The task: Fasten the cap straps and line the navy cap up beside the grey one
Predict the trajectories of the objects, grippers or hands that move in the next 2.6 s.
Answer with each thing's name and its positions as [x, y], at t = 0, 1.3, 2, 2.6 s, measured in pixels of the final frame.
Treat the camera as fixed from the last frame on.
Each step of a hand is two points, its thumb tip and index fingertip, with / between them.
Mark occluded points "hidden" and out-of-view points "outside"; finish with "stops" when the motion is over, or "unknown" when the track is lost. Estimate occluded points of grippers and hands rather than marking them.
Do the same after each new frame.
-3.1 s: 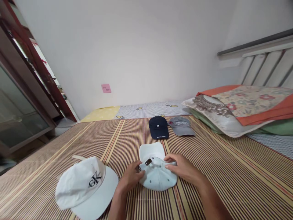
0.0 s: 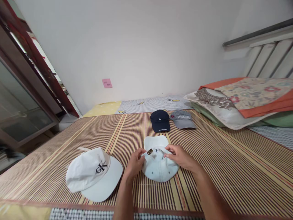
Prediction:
left hand: [145, 158]/[147, 155] [154, 157]/[151, 161] [155, 155]/[153, 160] [152, 152]/[153, 157]
right hand: [165, 155]/[163, 154] [172, 207]/[169, 206] [159, 154]/[158, 154] [171, 137]/[167, 134]

